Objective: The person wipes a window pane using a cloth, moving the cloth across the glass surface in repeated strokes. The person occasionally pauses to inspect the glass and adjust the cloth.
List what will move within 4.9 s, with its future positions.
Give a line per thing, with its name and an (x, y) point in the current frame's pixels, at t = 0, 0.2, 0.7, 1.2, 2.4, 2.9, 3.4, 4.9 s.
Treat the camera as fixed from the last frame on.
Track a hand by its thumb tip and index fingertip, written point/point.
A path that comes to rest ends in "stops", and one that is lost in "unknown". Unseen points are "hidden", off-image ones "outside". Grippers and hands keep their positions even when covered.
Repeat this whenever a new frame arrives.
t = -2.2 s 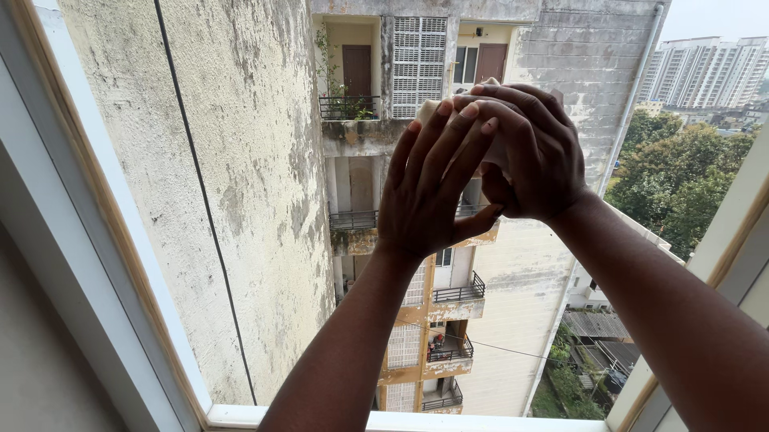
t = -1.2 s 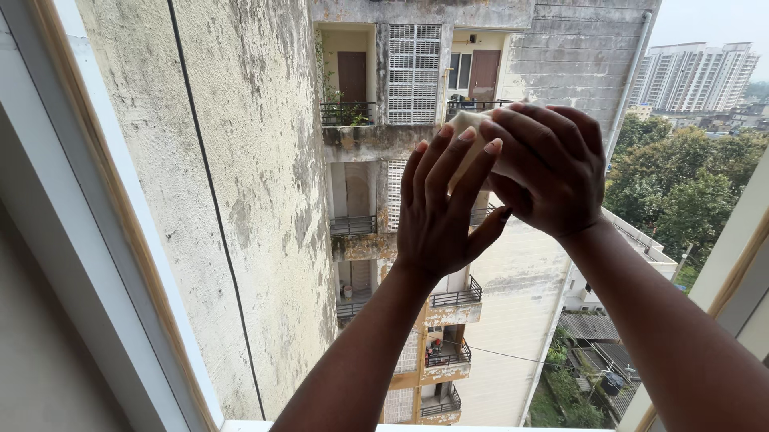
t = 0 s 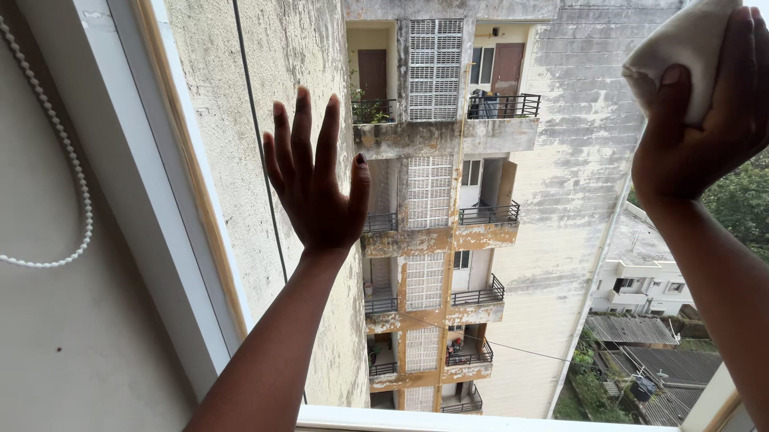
cream cleaning cloth: (682, 54) (581, 105) (641, 67) (541, 172) (600, 131) (569, 144) (586, 117) (643, 106)
left hand: (362, 156)/(333, 101) (357, 158)/(332, 102) (354, 158)/(331, 104) (351, 158)/(329, 105) stops
right hand: (676, 76)/(726, 17) (577, 130)/(595, 81) (642, 89)/(685, 33) (547, 173)/(550, 129) (585, 160)/(629, 117) (568, 163)/(581, 137) (559, 184)/(568, 142) (598, 129)/(627, 85)

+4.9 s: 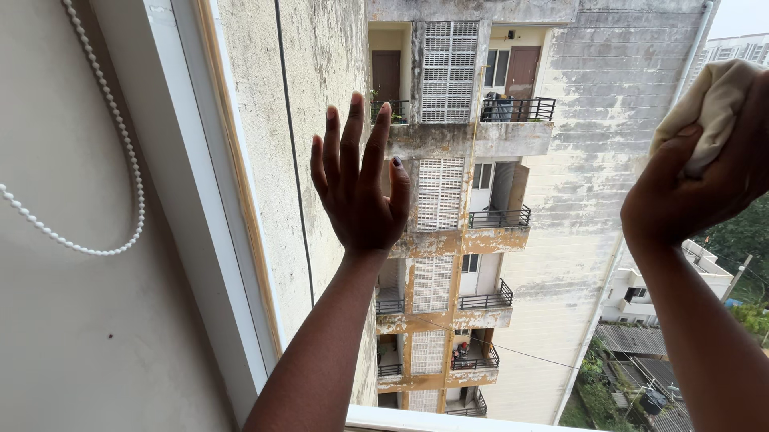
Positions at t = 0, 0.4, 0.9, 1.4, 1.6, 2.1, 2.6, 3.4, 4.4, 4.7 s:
cream cleaning cloth: (711, 108) (553, 180) (656, 67) (508, 160) (569, 105) (523, 152) (688, 87) (517, 157) (512, 68) (550, 57)
left hand: (394, 157)/(383, 108) (395, 156)/(386, 107) (398, 155)/(386, 107) (400, 155)/(387, 106) (398, 160)/(386, 112) (397, 161)/(386, 114) (394, 160)/(381, 112) (388, 169)/(381, 124) (392, 166)/(375, 118) (393, 164)/(371, 114)
right hand: (660, 132)/(694, 87) (539, 214)/(538, 176) (609, 89)/(684, 25) (508, 189)/(498, 153) (555, 128)/(585, 81) (515, 180)/(525, 133) (644, 108)/(721, 60) (517, 182)/(523, 144) (503, 100)/(525, 45) (540, 80)/(580, 21)

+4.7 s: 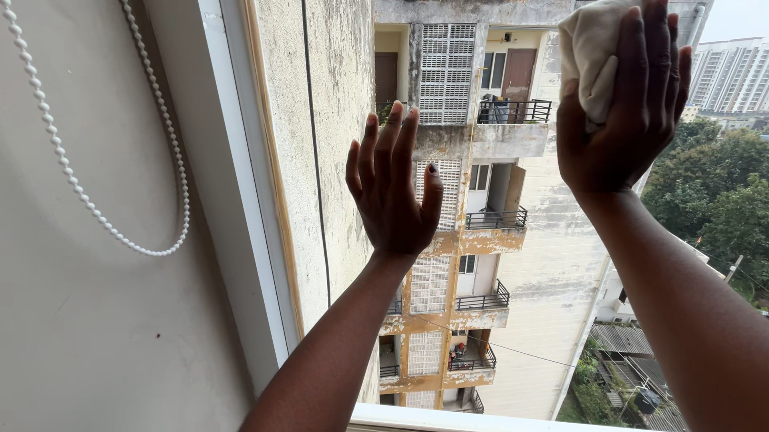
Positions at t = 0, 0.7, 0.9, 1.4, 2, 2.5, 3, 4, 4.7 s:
cream cleaning cloth: (595, 54) (591, 67) (642, 54) (475, 167) (568, 70) (460, 105) (501, 60) (420, 93) (434, 41)
left hand: (431, 163)/(410, 113) (370, 117)/(364, 56) (361, 119)/(351, 56) (362, 123)/(350, 62) (364, 128)/(352, 67) (360, 126)/(346, 65) (358, 127)/(346, 67) (373, 139)/(345, 65) (372, 152)/(330, 61)
right hand: (583, 77)/(627, 17) (585, 90)/(622, 36) (623, 84)/(683, 25) (489, 182)/(474, 154) (569, 100)/(590, 42) (469, 123)/(460, 83) (502, 88)/(521, 25) (424, 131)/(426, 66) (430, 60)/outside

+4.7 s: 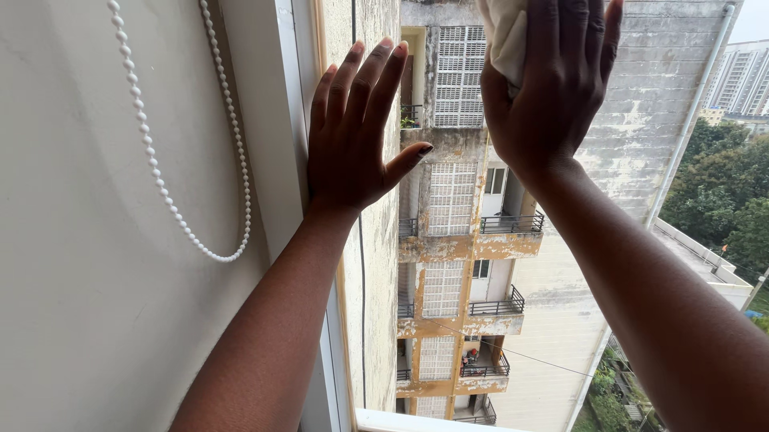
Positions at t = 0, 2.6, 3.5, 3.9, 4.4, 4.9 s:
cream cleaning cloth: (509, 34) (637, 21) (576, 66) outside outside (743, 97)
left hand: (436, 149)/(400, 55) (419, 128)/(397, 61) (396, 130)/(388, 73) (479, 65)/(444, 11) (592, 85)/(566, 19) (618, 77)/(594, 4)
right hand: (502, 53)/outside (626, 32)/outside (585, 94)/(579, 28) (691, 14)/outside outside (746, 118)/(758, 58)

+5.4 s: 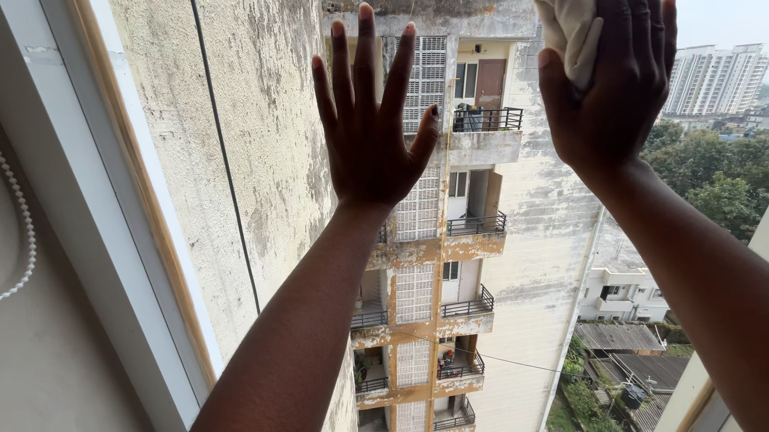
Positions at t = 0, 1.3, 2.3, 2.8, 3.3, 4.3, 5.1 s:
cream cleaning cloth: (574, 34) (694, 44) (725, 78) (647, 77) (662, 85) (686, 99) outside
left hand: (434, 100)/(403, 33) (420, 101)/(394, 35) (416, 99)/(398, 39) (413, 97)/(397, 38) (415, 104)/(402, 42) (417, 103)/(406, 44) (413, 107)/(405, 52)
right hand: (551, 54)/outside (670, 60)/(725, 3) (680, 89)/(688, 74) (625, 95)/(653, 51) (672, 97)/(706, 66) (676, 127)/(723, 81) (748, 85)/outside

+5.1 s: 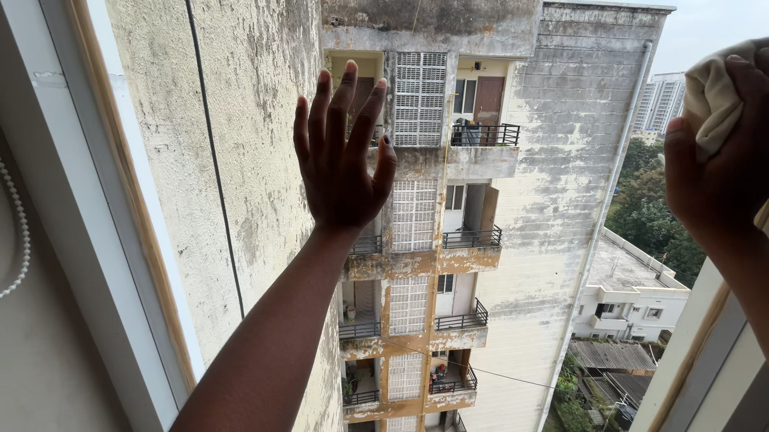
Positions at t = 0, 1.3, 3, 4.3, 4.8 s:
cream cleaning cloth: (719, 96) (753, 31) hidden (518, 120) (572, 23)
left hand: (384, 133)/(376, 83) (374, 132)/(368, 81) (381, 142)/(361, 85) (354, 132)/(355, 85) (365, 133)/(366, 87)
right hand: (692, 123)/(728, 81) (718, 50)/(757, 20) (695, 5)/outside (521, 134)/(516, 86) (555, 41)/outside

